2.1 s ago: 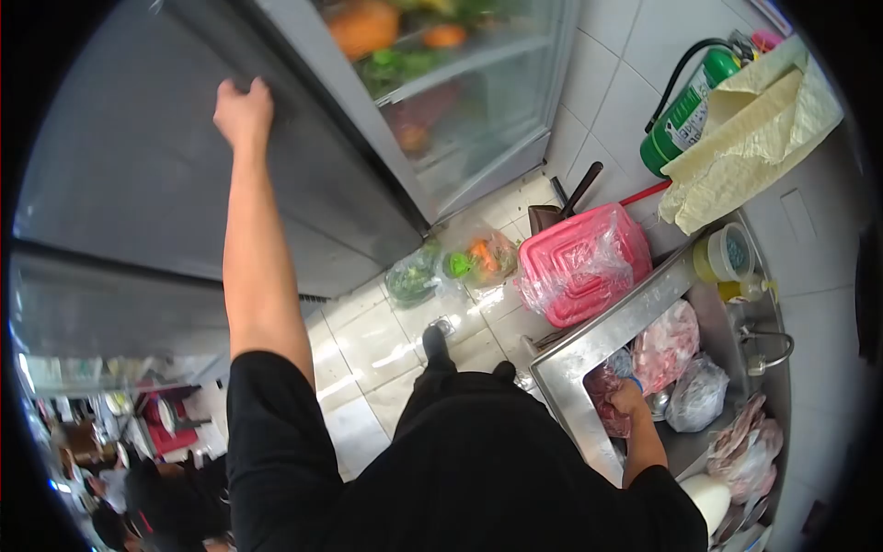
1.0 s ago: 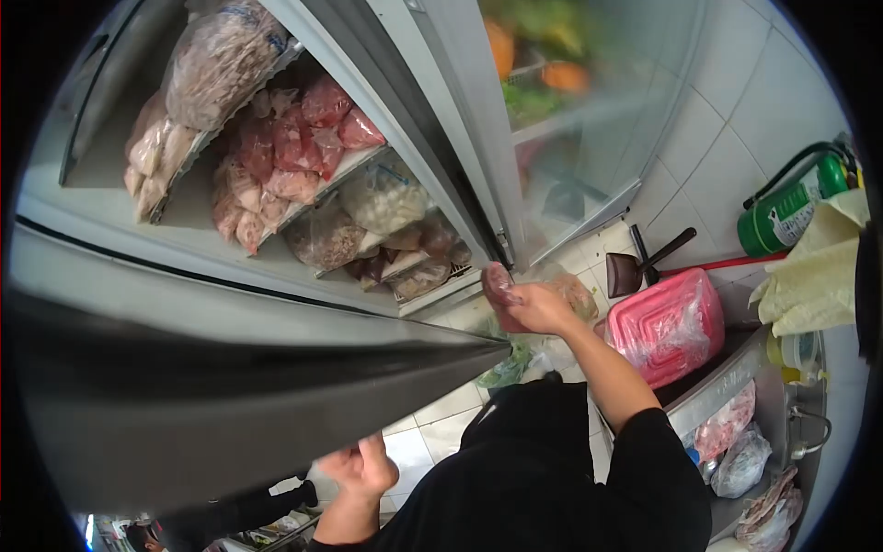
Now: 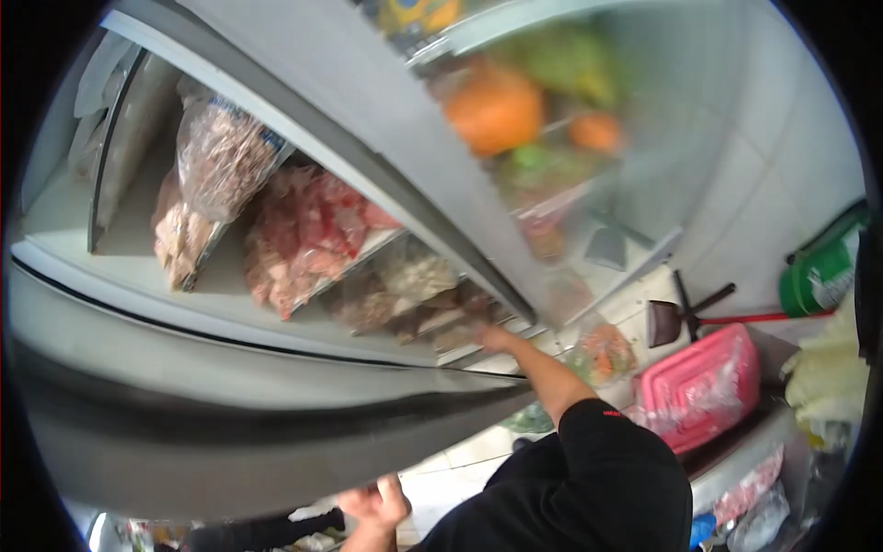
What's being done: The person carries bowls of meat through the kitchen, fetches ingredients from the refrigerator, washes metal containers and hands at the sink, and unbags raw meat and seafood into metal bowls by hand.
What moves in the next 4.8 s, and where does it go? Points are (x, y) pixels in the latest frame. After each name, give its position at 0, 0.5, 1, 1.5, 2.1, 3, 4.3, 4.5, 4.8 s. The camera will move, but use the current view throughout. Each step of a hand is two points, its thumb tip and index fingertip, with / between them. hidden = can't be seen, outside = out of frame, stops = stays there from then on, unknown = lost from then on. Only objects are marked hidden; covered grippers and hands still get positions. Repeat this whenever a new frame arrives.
steel refrigerator door: (235, 435) (715, 542) stops
glass refrigerator door: (538, 166) (609, 201) (590, 109) (768, 344) stops
left hand: (379, 476)/(379, 459) (517, 291)/(535, 243) (534, 213)/(528, 140) unknown
right hand: (475, 351)/(471, 339) (642, 464)/(646, 450) outside outside unknown

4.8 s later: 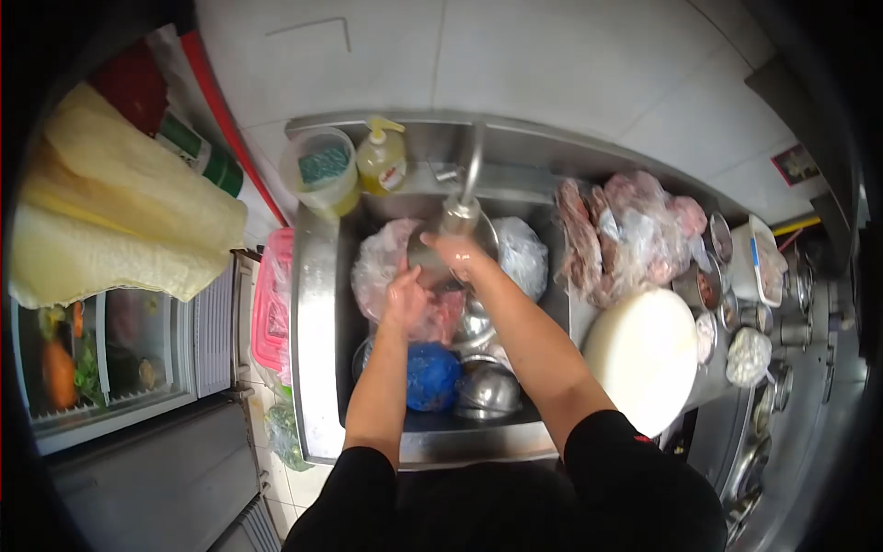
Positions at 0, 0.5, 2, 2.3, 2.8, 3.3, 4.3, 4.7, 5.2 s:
cylindrical steel pot: (450, 251) (464, 271) (470, 291) (471, 261) (446, 241) (540, 322) (711, 417) (719, 384) (725, 364)
left hand: (414, 266)/(422, 251) (443, 213)/(452, 232) (435, 238)/(439, 242) (450, 268)/(454, 264) (418, 207)/(421, 195) (434, 180)/(439, 173) (673, 430)/(676, 428) (681, 406)/(686, 402) (690, 397)/(694, 391)
right hand: (422, 237)/(424, 248) (476, 281)/(475, 279) (499, 323)/(493, 305) (492, 283)/(517, 248) (459, 284)/(454, 276) (566, 340)/(544, 329) (678, 414)/(677, 411) (687, 358)/(687, 360) (747, 343)/(749, 338)

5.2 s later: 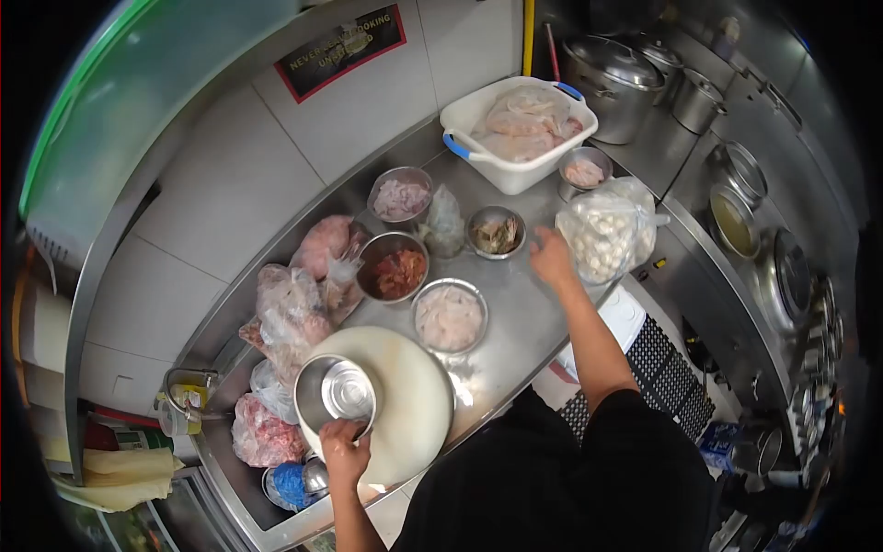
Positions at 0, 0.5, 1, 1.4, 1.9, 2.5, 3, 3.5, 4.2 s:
small steel bowl of dark seafood: (495, 232) (487, 211) (438, 164) stops
small bag of gray shrimp: (443, 222) (443, 222) (438, 221) (471, 223) (464, 233) (438, 205) (359, 305) (331, 530) (339, 452)
left hand: (369, 433)/(364, 427) (381, 417)/(373, 419) (384, 410)/(375, 418) (382, 407)/(374, 417) (381, 407)/(375, 416) (382, 406)/(373, 413) (379, 427)/(346, 422) outside (329, 528)/(301, 489)
right hand: (531, 247)/(539, 233) (501, 215)/(501, 218) (441, 222)/(453, 197) (477, 216)/(491, 200) (468, 219)/(463, 211) (443, 173)/(451, 175) (356, 303)/(370, 289) outside (348, 502)/(316, 465)

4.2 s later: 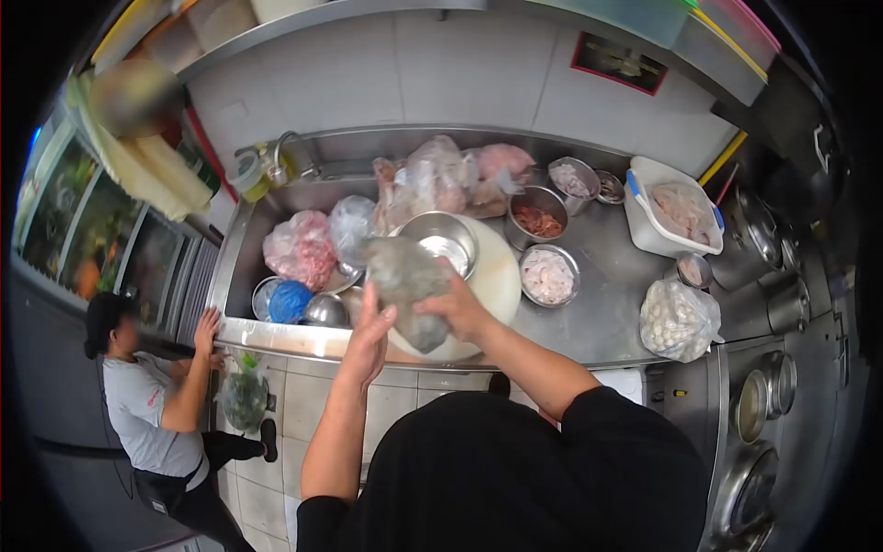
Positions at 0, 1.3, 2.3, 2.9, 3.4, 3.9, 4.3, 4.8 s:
steel bowl of pale sliced meat: (549, 275) (549, 275) (572, 271) (622, 253) stops
small bag of gray shrimp: (408, 287) (543, 166) stops
large clear bag of raw chicken: (676, 211) (676, 211) (667, 211) (665, 211) (666, 210) (708, 238) (589, 299) (559, 318)
left hand: (392, 309)/(383, 271) (458, 290)/(451, 289) (564, 275)/(548, 274) (554, 276)/(555, 276) (520, 283)/(523, 283) (523, 278)/(527, 279) (519, 312)/(521, 309) (618, 287)/(625, 277)
right hand: (418, 309)/(415, 265) (653, 200)/(666, 199) (656, 220)/(658, 219) (663, 212)/(665, 213) (672, 191)/(676, 195) (731, 192)/(742, 192) (620, 259)/(631, 264) (592, 291)/(595, 284)

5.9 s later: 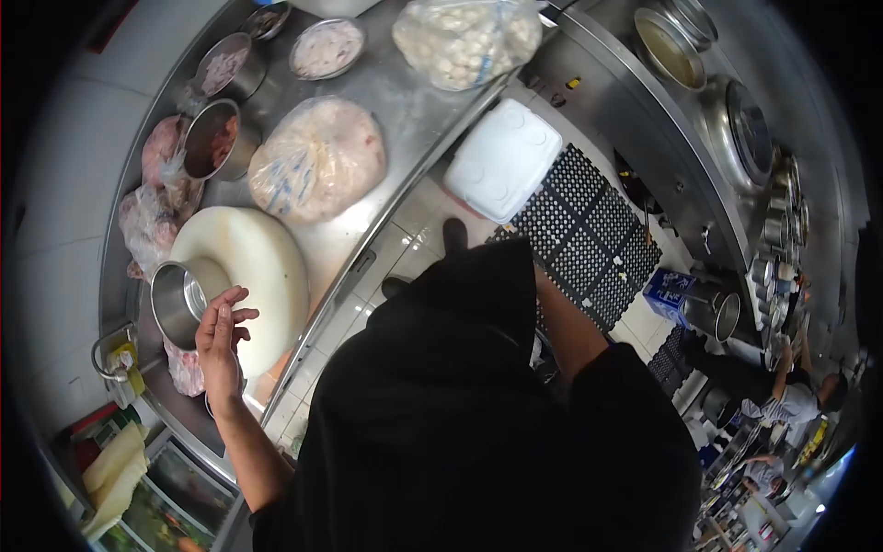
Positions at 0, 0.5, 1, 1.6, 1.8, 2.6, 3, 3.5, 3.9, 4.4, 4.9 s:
large clear bag of raw chicken: (317, 160) (317, 160) (317, 160) (317, 160) (317, 160) (318, 156) (332, 164) (336, 168) (342, 163) stops
left hand: (224, 305)/(239, 291) (248, 237)/(267, 223) (307, 189)/(325, 180) (338, 187)/(350, 169) (322, 204)/(331, 186) (235, 222)/(238, 209) (311, 176)/(304, 163) (298, 163)/(294, 146) (294, 163)/(295, 160) (290, 163)/(290, 160) (276, 171)/(267, 163)
right hand: (492, 269)/(484, 271) (593, 312)/(552, 317) (693, 516)/(661, 511) (665, 519)/(654, 515) (647, 355)/(642, 345) (332, 193)/(320, 188) (317, 151)/(321, 142) (316, 153)/(323, 151) (310, 160)/(315, 153) (319, 158)/(336, 158) (320, 141)/(313, 135)

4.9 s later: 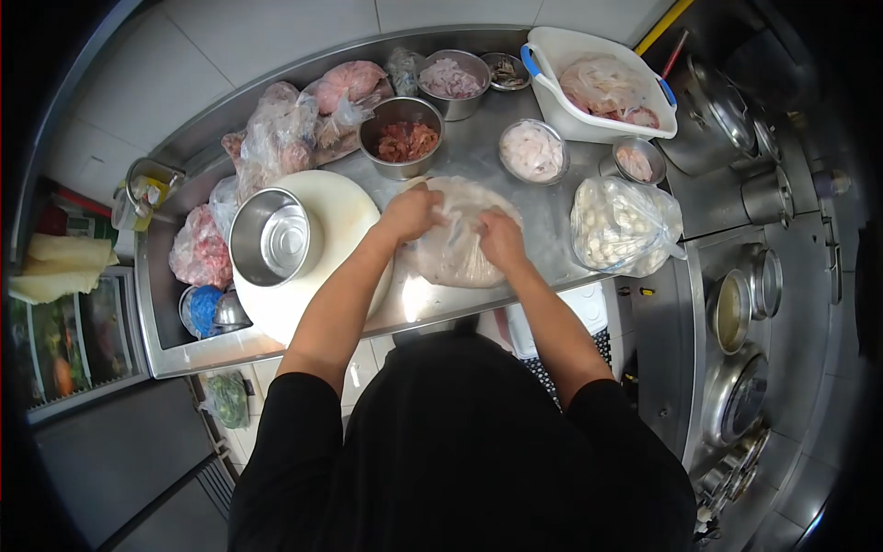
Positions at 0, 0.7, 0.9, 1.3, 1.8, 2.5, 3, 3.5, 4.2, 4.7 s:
left hand: (442, 221)/(438, 207) (442, 185)/(431, 187) (409, 191)/(412, 190) (402, 197)/(401, 191) (439, 220)/(432, 208) (451, 197)/(448, 187) (440, 194)/(436, 189) (441, 212)/(444, 202) (403, 230)/(401, 222) (417, 198)/(404, 199)
right hand: (483, 227)/(482, 218) (457, 219)/(451, 210) (457, 219)/(457, 214) (490, 229)/(484, 212) (484, 231)/(487, 207) (471, 221)/(464, 208) (469, 213)/(460, 209) (472, 217)/(469, 198) (428, 217)/(415, 210) (454, 223)/(429, 208)

